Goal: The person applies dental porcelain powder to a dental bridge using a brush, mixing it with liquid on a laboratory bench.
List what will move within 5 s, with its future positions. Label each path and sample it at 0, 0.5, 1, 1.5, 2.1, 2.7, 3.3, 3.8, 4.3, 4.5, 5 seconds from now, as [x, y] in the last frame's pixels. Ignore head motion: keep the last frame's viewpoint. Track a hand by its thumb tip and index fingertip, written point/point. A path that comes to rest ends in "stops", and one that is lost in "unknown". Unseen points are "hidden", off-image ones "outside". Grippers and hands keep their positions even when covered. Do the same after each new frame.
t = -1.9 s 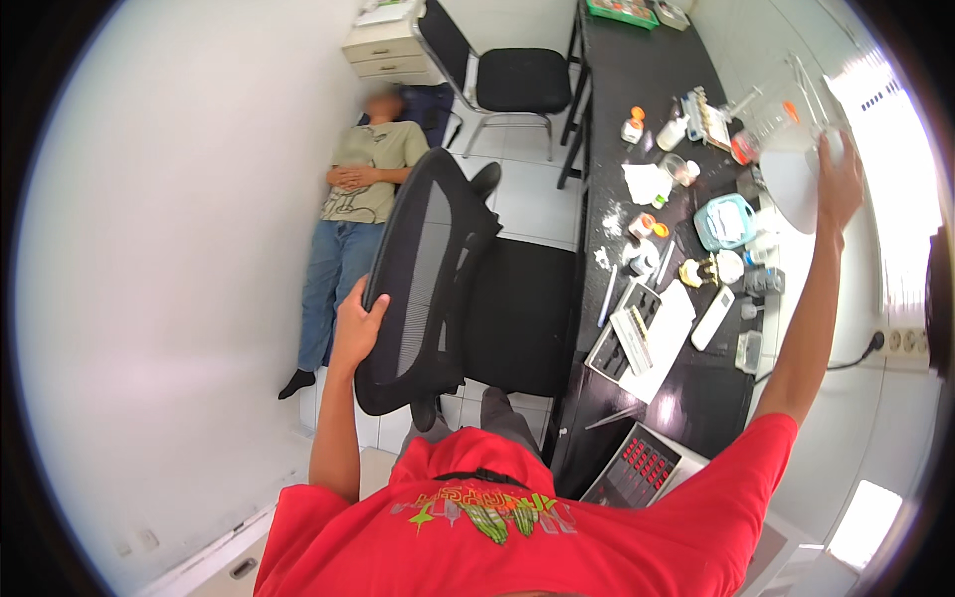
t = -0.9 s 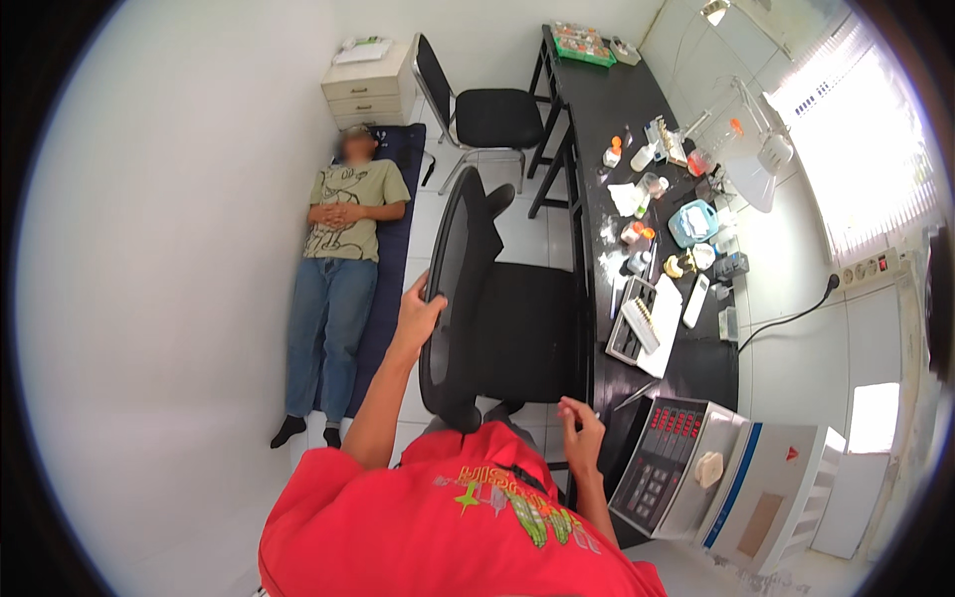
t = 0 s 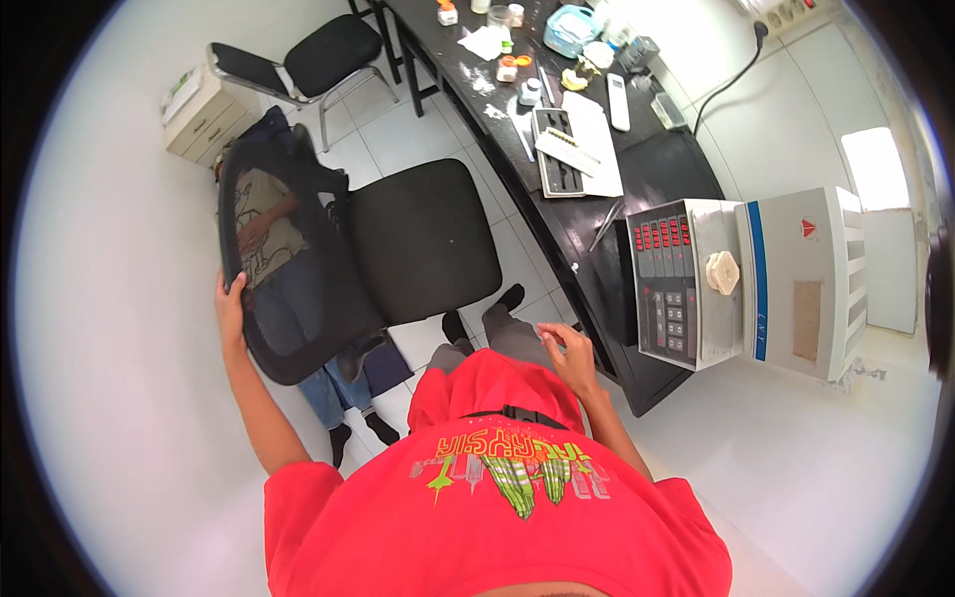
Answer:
black mesh office chair: [355, 254] [349, 264] [354, 233] [354, 233] [260, 163] [256, 152] hidden hidden hidden hidden hidden
lilac mixing spatula: [521, 136] [521, 136] [521, 136] [521, 136] [521, 136] [516, 127] [511, 122] [525, 22] [522, 16] [524, 17] outside
left hand: [240, 275]/[237, 265] [219, 284]/[211, 280] [406, 203]/[379, 174] [438, 199]/[443, 184] [431, 182]/[435, 181] [434, 138]/[428, 129] [424, 30]/[422, 17] [442, 29]/[433, 9] stops
right hand: [546, 334]/[541, 325] [573, 323]/[569, 316] [555, 328]/[549, 320] [502, 292]/[499, 291] [473, 248]/[475, 243] [519, 150]/[523, 135] [514, 133]/[515, 117] [535, 24]/[537, 22] [518, 18]/[522, 17] [520, 19]/[523, 18] outside

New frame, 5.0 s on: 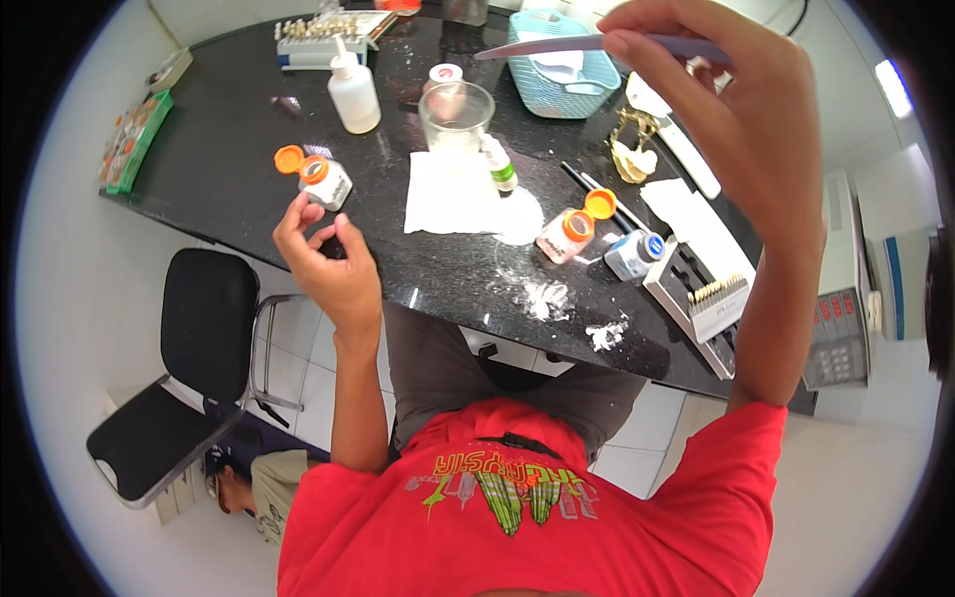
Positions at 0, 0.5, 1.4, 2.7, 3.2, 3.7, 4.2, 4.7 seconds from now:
lilac mixing spatula: [589, 45] [664, 210] [657, 352] [651, 357] [596, 202] [587, 180] [566, 192] [584, 253]
white squeeze bottle: [354, 94] [354, 94] [348, 82] [446, 351] [441, 359] [406, 290] [410, 247] [416, 251]
left hand: [343, 218]/[308, 192] [398, 228]/[391, 193] [356, 81]/[316, 61] [463, 374]/[450, 320] [462, 383]/[432, 319] [446, 313]/[382, 243] [439, 266]/[395, 217] [446, 271]/[399, 220]
right hand: [609, 47]/[606, 39] [705, 235]/[705, 206] [664, 365]/[668, 348] [652, 369]/[657, 350] [609, 220]/[629, 197] [592, 199]/[602, 191] [586, 205]/[598, 194] [580, 260]/[592, 215]

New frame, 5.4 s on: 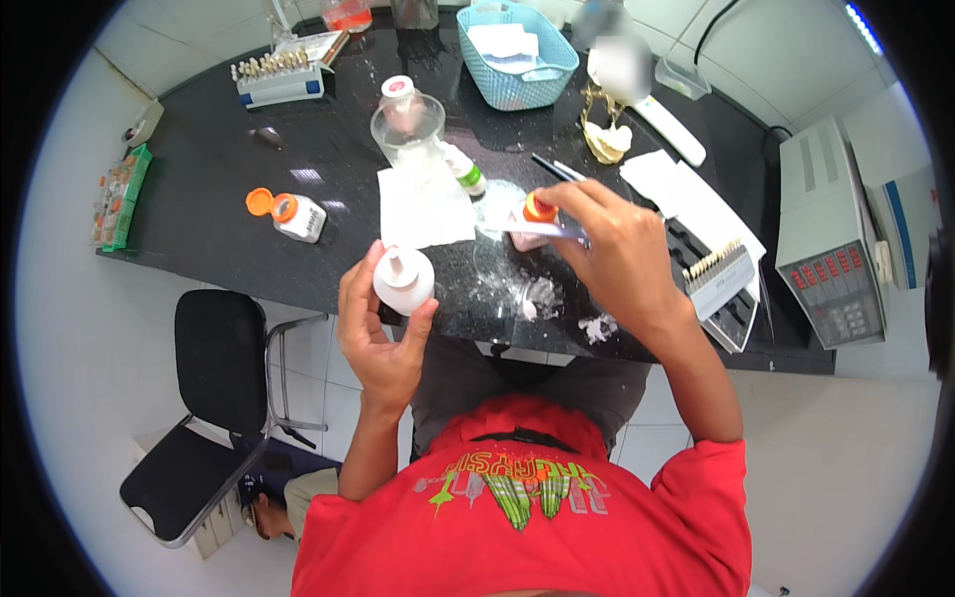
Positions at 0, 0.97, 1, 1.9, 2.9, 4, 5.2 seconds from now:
lilac mixing spatula: [537, 228] [556, 222] [555, 222] [558, 195] [543, 203] [570, 191] [649, 247]
white squeeze bottle: [403, 279] [433, 317] [433, 316] [398, 293] [373, 271] [364, 332] [344, 246]
orange-capped jar of pink powder: [534, 218] [538, 216] [537, 216] [542, 195] [541, 205] stops
left hand: [433, 298]/[376, 247] [461, 337]/[406, 283] [459, 336]/[404, 281] [427, 312]/[372, 260] [390, 285]/[342, 247] [388, 347]/[327, 297] [367, 277]/[291, 255]
right hand: [548, 235]/[551, 202] [553, 227]/[554, 193] [552, 225]/[553, 191] [563, 204]/[559, 167] [552, 212]/[557, 177] [565, 206]/[579, 164] [639, 264]/[646, 228]

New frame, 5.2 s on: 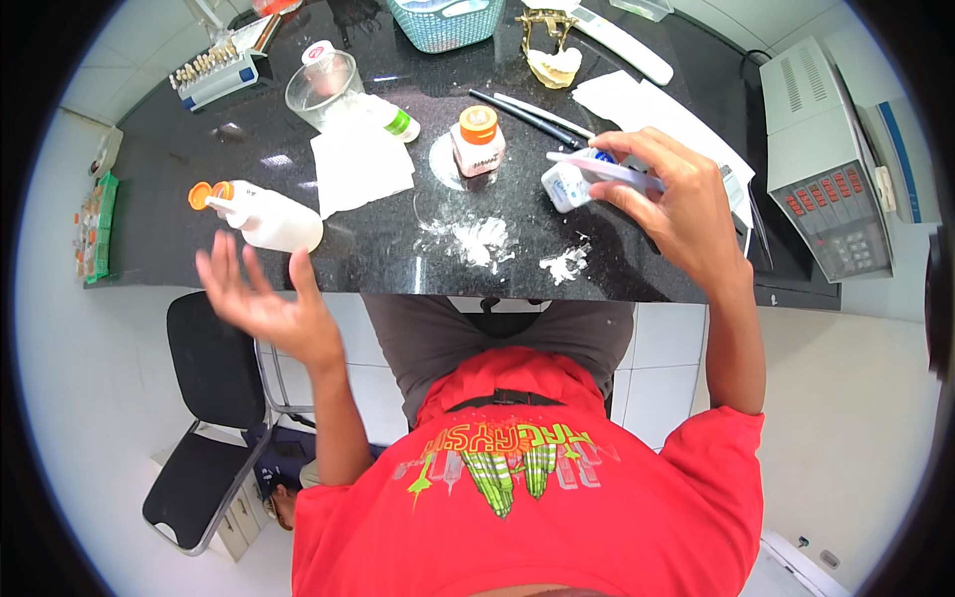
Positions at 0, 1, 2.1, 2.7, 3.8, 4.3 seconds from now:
lilac mixing spatula: [609, 170] [640, 287] [608, 283] [609, 271] [602, 270] [615, 264]
white squeeze bottle: [275, 221] [275, 221] [275, 221] [275, 221] [275, 221] [290, 259]
powder jar with gray and blue cap: [573, 182] [523, 284] [523, 285] [470, 246] [564, 181] [564, 181]
left hand: [302, 248]/[228, 243] [555, 311]/[529, 248] [546, 313]/[528, 251] [486, 268]/[459, 211] [333, 254]/[261, 259] [330, 263]/[261, 245]
right hand: [599, 190]/[602, 148] [656, 293]/[657, 273] [635, 289]/[636, 279] [616, 279]/[617, 267] [630, 285]/[625, 271] [638, 282]/[636, 266]

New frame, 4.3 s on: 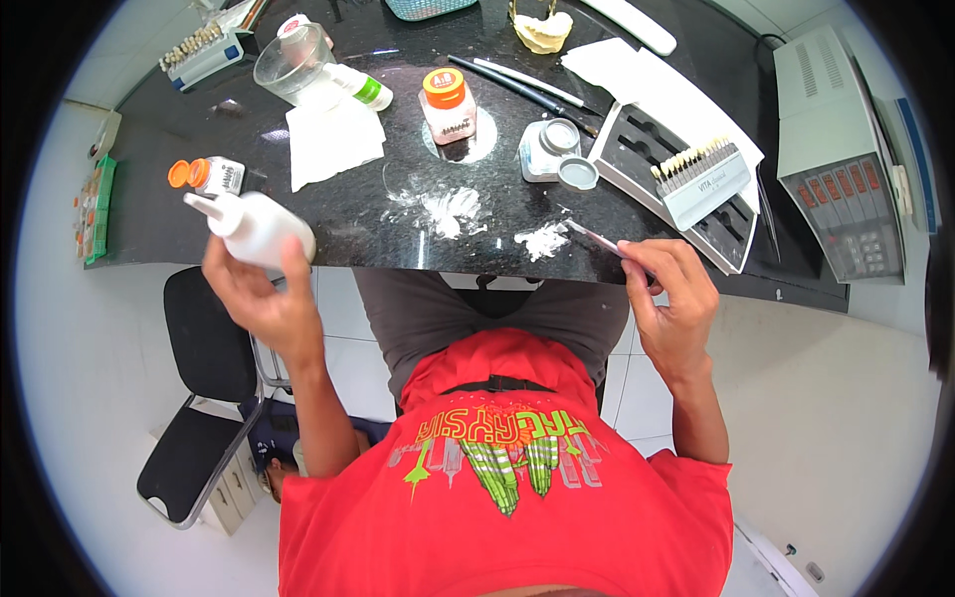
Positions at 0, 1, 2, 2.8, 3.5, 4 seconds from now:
lilac mixing spatula: [604, 243] [612, 246] [581, 265] [578, 271] [589, 261] [600, 249]
white squeeze bottle: [261, 231] [470, 314] [397, 302] [230, 228] [284, 246] [270, 240]
left hand: [301, 234]/[235, 218] [472, 337]/[466, 265] [417, 325]/[369, 261] [243, 237]/[203, 222] [304, 263]/[246, 231] [287, 254]/[237, 227]
right hand: [630, 265]/[626, 247] [632, 266]/[626, 243] [596, 291]/[591, 262] [595, 302]/[587, 270] [604, 287]/[600, 258] [613, 269]/[605, 242]

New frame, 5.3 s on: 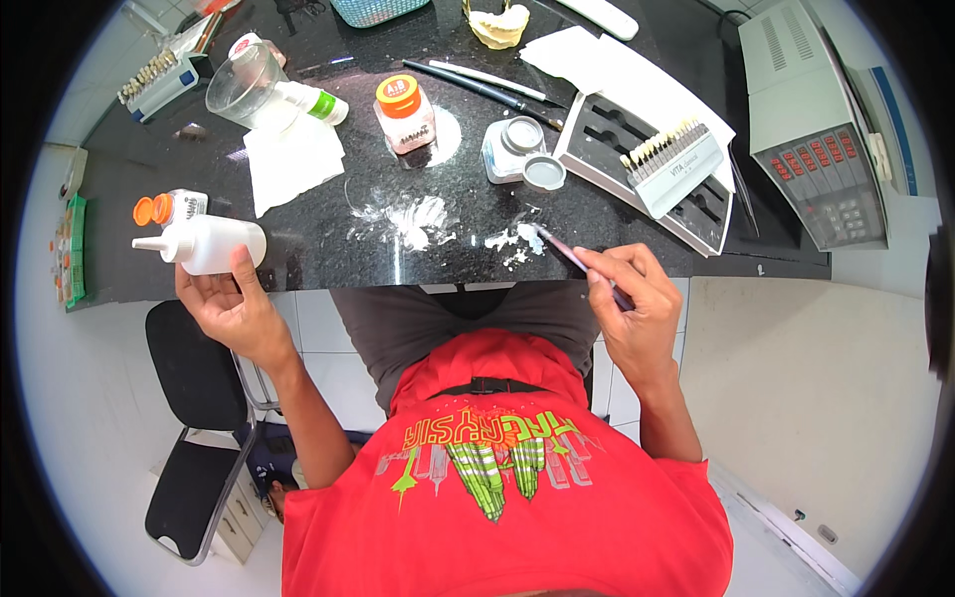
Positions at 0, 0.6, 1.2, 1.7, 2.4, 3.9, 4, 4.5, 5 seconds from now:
lilac mixing spatula: [577, 263] [568, 261] [561, 259] [587, 255] [544, 266] [573, 265] [576, 245] [570, 262] [568, 262]
right hand: [595, 274]/[585, 249] [582, 283]/[575, 257] [577, 284]/[569, 255] [593, 270]/[591, 246] [557, 293]/[550, 267] [583, 276]/[580, 251] [590, 262]/[585, 239] [587, 278]/[580, 255] [595, 279]/[584, 259]

